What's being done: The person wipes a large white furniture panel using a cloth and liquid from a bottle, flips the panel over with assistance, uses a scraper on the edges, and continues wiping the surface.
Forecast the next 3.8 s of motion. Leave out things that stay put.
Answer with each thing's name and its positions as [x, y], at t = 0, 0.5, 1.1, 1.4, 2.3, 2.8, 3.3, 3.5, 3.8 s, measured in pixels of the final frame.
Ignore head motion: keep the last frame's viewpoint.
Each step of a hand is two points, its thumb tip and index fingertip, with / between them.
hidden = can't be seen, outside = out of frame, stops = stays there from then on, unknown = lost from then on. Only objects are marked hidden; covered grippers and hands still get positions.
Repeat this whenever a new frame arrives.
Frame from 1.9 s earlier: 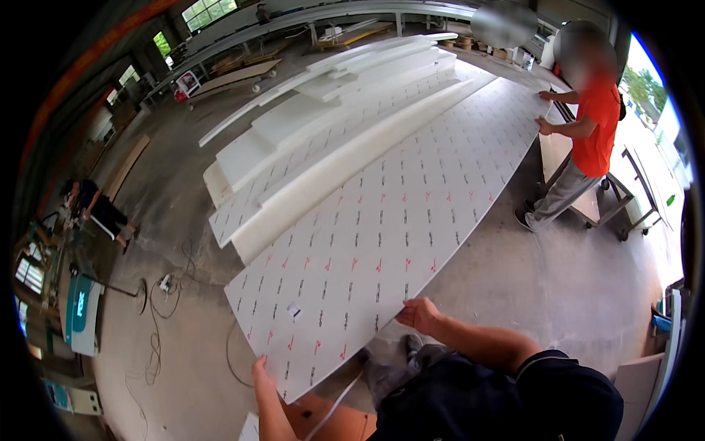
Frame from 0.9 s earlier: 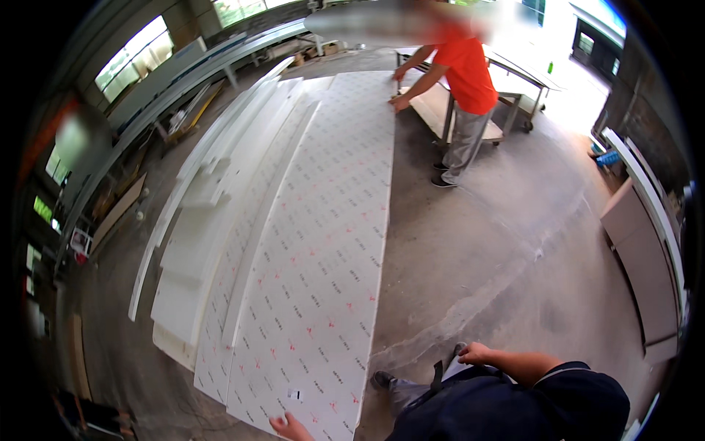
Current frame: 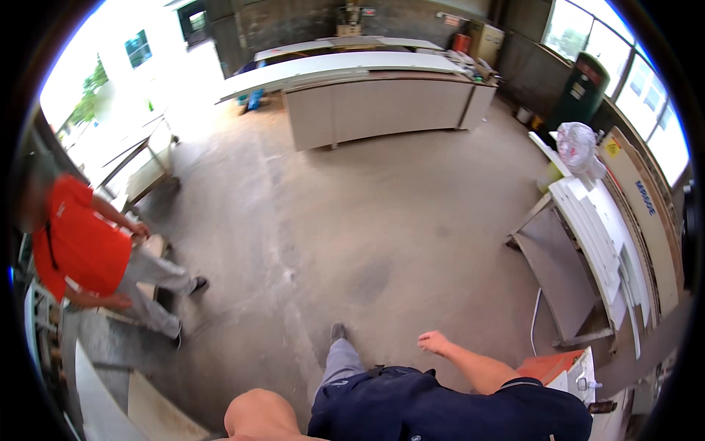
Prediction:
white cloth rag: hidden hidden hidden [475, 73] [475, 73] [475, 73] [470, 72] [479, 68] [491, 68]
left hand: outside [451, 67]/[446, 75] [441, 108]/[440, 107] [476, 90]/[477, 92] [457, 70]/[455, 71] [452, 62]/[449, 63] [465, 61]/[462, 61] [469, 61]/[466, 59] [472, 65]/[466, 60]
right hand: [419, 342]/[418, 339] [443, 327]/[441, 329] [489, 199]/[488, 201] [498, 190]/[497, 191] [489, 93]/[488, 95] [485, 73]/[484, 74] [479, 73]/[476, 70] [484, 68]/[482, 65] [494, 65]/[494, 66]

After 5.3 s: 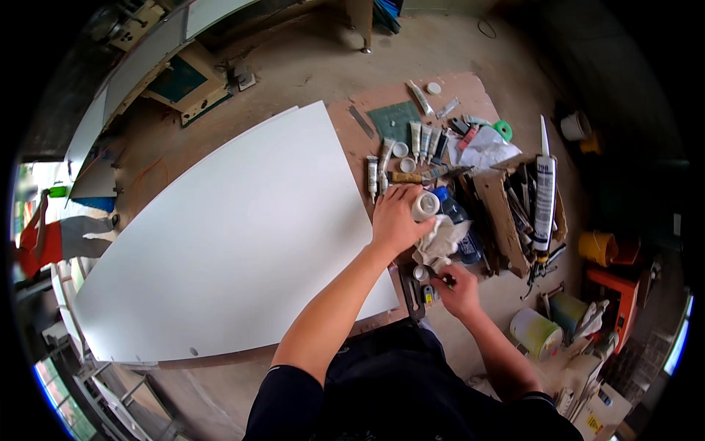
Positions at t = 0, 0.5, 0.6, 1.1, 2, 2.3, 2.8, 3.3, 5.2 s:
white cloth rag: [441, 239] [300, 195] [271, 246] [250, 321] [246, 338] [241, 356] [225, 375] [206, 373] [121, 379]
clear plastic bottle with white neck: [424, 207] [275, 287] [253, 323] [232, 393] [198, 387] [192, 396] [203, 416] [180, 396] [118, 392]
small metal scraper blade: [448, 281] [357, 112] [354, 100] [318, 115] [383, 280] [406, 279] [344, 91] [220, 141] [95, 252]
left hand: [431, 219]/[418, 189] [299, 293]/[257, 270] [279, 318]/[236, 299] [249, 390]/[209, 383] [209, 387]/[179, 375] [203, 391]/[177, 384] [211, 414]/[196, 411] [186, 404]/[171, 400] [120, 395]/[114, 395]
right hand: [437, 276]/[441, 271] [366, 119]/[366, 110] [360, 108]/[359, 99] [331, 109]/[329, 109] [403, 285]/[398, 286] [407, 288]/[406, 289] [343, 98]/[347, 97] [221, 150]/[226, 149] [96, 257]/[98, 253]

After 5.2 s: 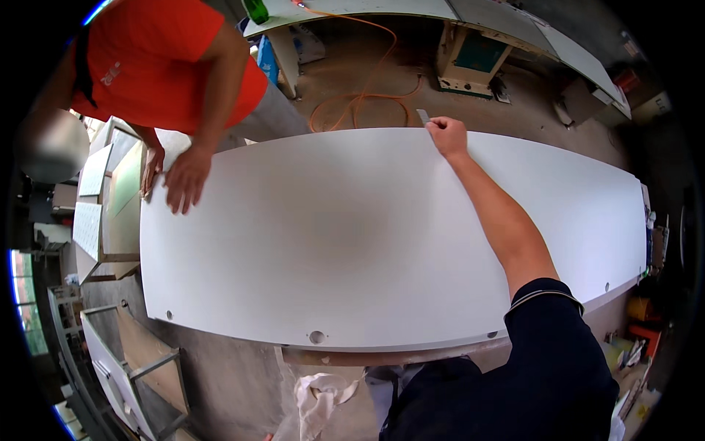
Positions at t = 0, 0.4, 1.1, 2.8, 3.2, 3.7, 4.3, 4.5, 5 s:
white cloth rag: [319, 399] [306, 394] [202, 388] [180, 403] [187, 395] [183, 392] [271, 422] [322, 426] [431, 395]
clear plastic bottle with white neck: [286, 431] [250, 415] [176, 404] [154, 417] [154, 407] [156, 401] [229, 433] [271, 440] [406, 410]
small metal scraper blade: [423, 117] [440, 123] [231, 138] [247, 289] [232, 304] [233, 305] [361, 312] [414, 307] [514, 297]
left hand: outside [261, 426]/[229, 418] [181, 413]/[165, 404] [159, 422]/[147, 411] [160, 413]/[144, 397] [161, 410]/[149, 392] outside/[216, 419] outside/[259, 428] [417, 426]/[410, 396]
right hand: [427, 124]/[428, 123] [440, 129]/[441, 130] [233, 141]/[237, 140] [248, 301]/[251, 298] [233, 310]/[235, 312] [236, 313]/[238, 315] [368, 323]/[368, 324] [413, 317]/[414, 319] [516, 304]/[517, 307]

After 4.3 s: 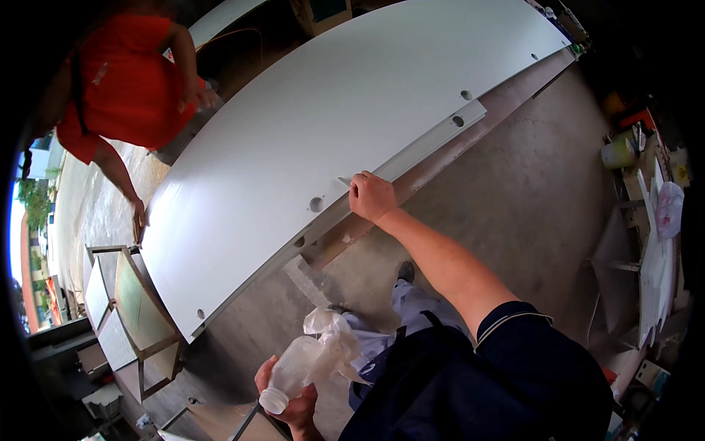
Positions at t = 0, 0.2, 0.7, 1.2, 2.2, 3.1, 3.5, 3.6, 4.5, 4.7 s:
white cloth rag: [334, 340] [381, 305] [445, 197] [508, 129] [567, 60] [569, 28] [567, 43] stops
clear plastic bottle with white neck: [292, 373] [334, 339] [433, 189] [510, 102] [567, 41] [564, 15] [558, 26] [555, 24] [547, 20] [547, 20]
small metal scraper blade: [344, 182] [382, 152] [455, 100] [503, 72] [561, 48] [584, 37] [582, 50] stops
left hand: [311, 381]/[270, 363] [358, 350]/[309, 327] [451, 205]/[414, 177] [520, 118]/[498, 89] [574, 49]/[560, 36] [570, 23]/[561, 13] [563, 31]/[553, 22] [560, 30]/[549, 21] [535, 20]/[531, 17] [527, 18]/[522, 15]
right hand: [356, 187]/[357, 188] [387, 160]/[390, 161] [463, 104]/[466, 105] [509, 79]/[511, 80] [565, 52]/[566, 52] [587, 40]/[587, 40] [582, 51]/[584, 54] [581, 50]/[581, 52] stops

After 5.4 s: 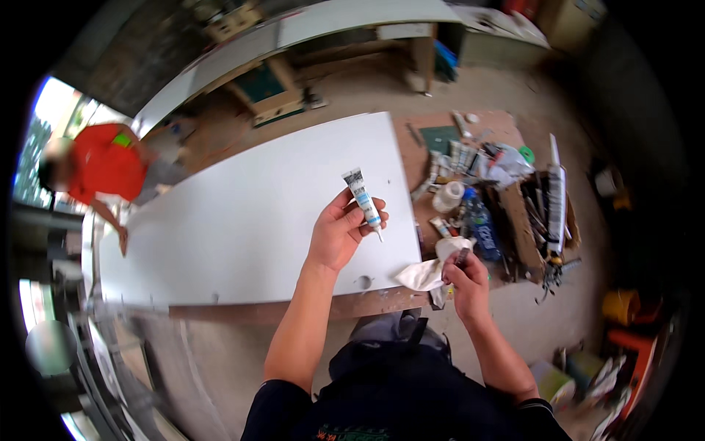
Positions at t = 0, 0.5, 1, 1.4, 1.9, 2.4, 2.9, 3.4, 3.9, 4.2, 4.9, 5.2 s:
small metal scraper blade: [462, 257] [230, 340] [168, 361] [147, 367] [122, 354] [103, 335] [99, 304] [98, 294] [97, 294] [97, 295] [102, 298] [107, 296]
small white tube with blue label: [363, 202] [193, 349] [161, 386] [144, 373] [121, 360] [105, 337] [95, 307] [94, 291] [97, 292] stops
left hand: [360, 209]/[367, 187] [204, 352]/[196, 340] [166, 388]/[151, 385] [150, 373]/[151, 371] [122, 361]/[127, 360] [107, 335]/[107, 332] [96, 306]/[98, 305] [94, 293]/[98, 294] [98, 294]/[100, 294] stops
right hand: [446, 265]/[446, 266] [216, 345]/[221, 345] [167, 378]/[173, 377] [147, 367]/[146, 368] [122, 356]/[121, 355] [105, 334]/[102, 333] [99, 306]/[99, 305] [97, 297]/[99, 296] [96, 297]/[97, 295] [97, 299]/[97, 296] [101, 301]/[102, 299] [106, 300]/[107, 298]

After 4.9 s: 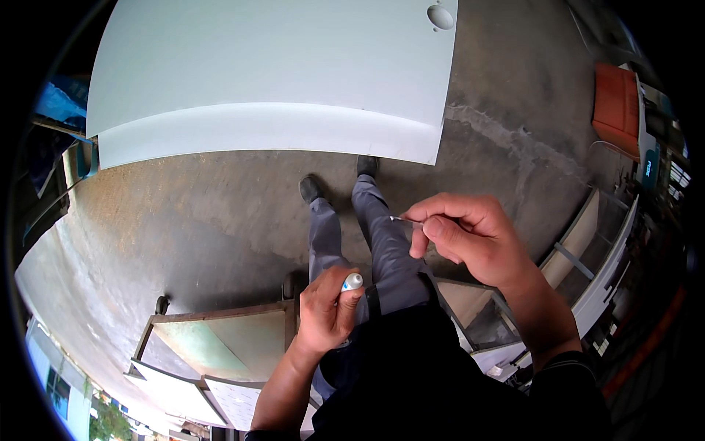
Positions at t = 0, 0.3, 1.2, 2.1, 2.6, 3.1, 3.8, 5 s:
small metal scraper blade: [403, 220] [392, 156] [392, 117] [393, 119] [394, 118] [383, 116] [384, 158] [392, 176]
small white tube with blue label: [351, 283] [337, 282] [331, 283] [330, 281] [327, 277] [323, 278] [323, 282] [322, 286]
left hand: [362, 285]/[356, 276] [347, 283]/[342, 276] [339, 284]/[336, 276] [339, 281]/[336, 274] [335, 279]/[332, 271] [331, 279]/[330, 272] [331, 282]/[328, 278] [332, 287]/[330, 281]
right hand: [428, 223]/[409, 218] [413, 175]/[405, 156] [408, 139]/[404, 121] [408, 140]/[405, 121] [408, 141]/[406, 122] [406, 140]/[399, 125] [399, 178]/[396, 157] [414, 198]/[405, 176]

